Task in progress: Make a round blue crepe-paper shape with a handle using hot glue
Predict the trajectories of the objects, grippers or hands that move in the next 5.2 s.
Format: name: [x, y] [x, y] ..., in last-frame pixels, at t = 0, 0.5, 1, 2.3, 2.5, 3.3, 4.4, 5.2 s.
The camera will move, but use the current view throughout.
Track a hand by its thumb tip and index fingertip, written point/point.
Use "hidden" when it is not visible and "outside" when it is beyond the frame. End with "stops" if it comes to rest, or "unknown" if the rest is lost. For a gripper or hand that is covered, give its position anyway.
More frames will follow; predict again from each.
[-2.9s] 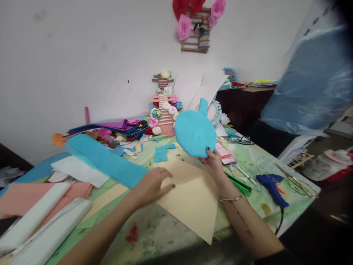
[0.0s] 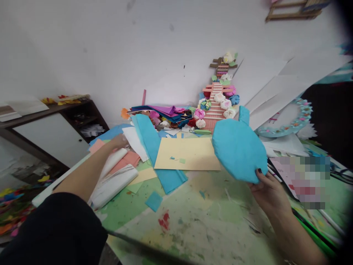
round blue paper shape with handle: [239, 149] [239, 150] [235, 151] [230, 157] [221, 167] [218, 175] [201, 181] [199, 171]
large cream paper sheet: [186, 154] [186, 154] [186, 154] [186, 154] [186, 154] [184, 162] [179, 147] [179, 147]
long blue crepe paper strip: [156, 153] [160, 154] [171, 174] [170, 175] [171, 176] [134, 163] stops
white paper sheet: hidden [147, 133] [174, 143] [173, 142] [171, 143] [141, 144] stops
small pink paper piece: hidden hidden [169, 129] [155, 133] stops
right hand: [256, 168]/[257, 167] [255, 168]/[254, 165] [252, 170]/[254, 168] [246, 171]/[248, 166] [238, 175]/[241, 170] [238, 191]/[237, 172] [229, 185]/[223, 169] [337, 156]/[334, 151]

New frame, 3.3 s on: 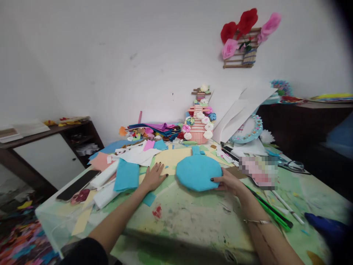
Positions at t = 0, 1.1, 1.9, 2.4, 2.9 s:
round blue paper shape with handle: [199, 172] [186, 177] [185, 172] stops
large cream paper sheet: [171, 160] [169, 152] stops
left hand: [164, 172]/[162, 164] [167, 160]/[171, 163] [174, 161]/[173, 162] stops
right hand: [211, 179]/[213, 168] [204, 175]/[203, 167] [267, 149]/[267, 146] [292, 151]/[297, 153] [300, 160]/[305, 161]

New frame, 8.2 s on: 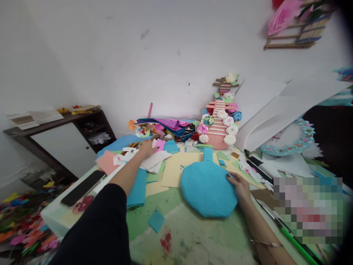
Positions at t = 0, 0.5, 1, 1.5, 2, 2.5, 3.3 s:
white paper sheet: [156, 160] [151, 161] [158, 169] [154, 164] stops
small pink paper piece: [160, 145] [176, 159] [177, 166] stops
small folded white crepe paper: hidden hidden hidden [164, 137] [164, 142] [171, 162] [175, 165]
left hand: [158, 146]/[155, 142] [170, 159]/[174, 157] [167, 159]/[166, 155] [165, 141]/[163, 143] [163, 143]/[163, 143] [171, 175]/[169, 160] [172, 172]/[171, 166]

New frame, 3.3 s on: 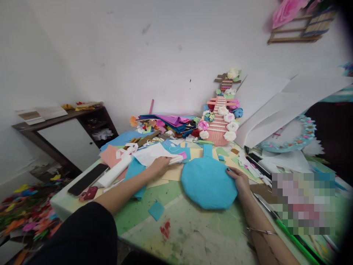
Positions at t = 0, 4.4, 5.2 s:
small folded white crepe paper: [175, 160] [169, 153] [169, 153]
bundle of white string: hidden [190, 214] [197, 209]
right hand: [226, 170]/[226, 168] [192, 188]/[189, 190] [251, 175]/[254, 175]

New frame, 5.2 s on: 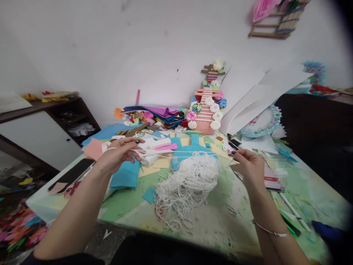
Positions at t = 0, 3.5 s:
bundle of white string: [188, 184] [142, 127]
left hand: [141, 143]/[143, 144] [163, 181]/[170, 172]
right hand: [232, 154]/[234, 154] [271, 164]/[265, 164]

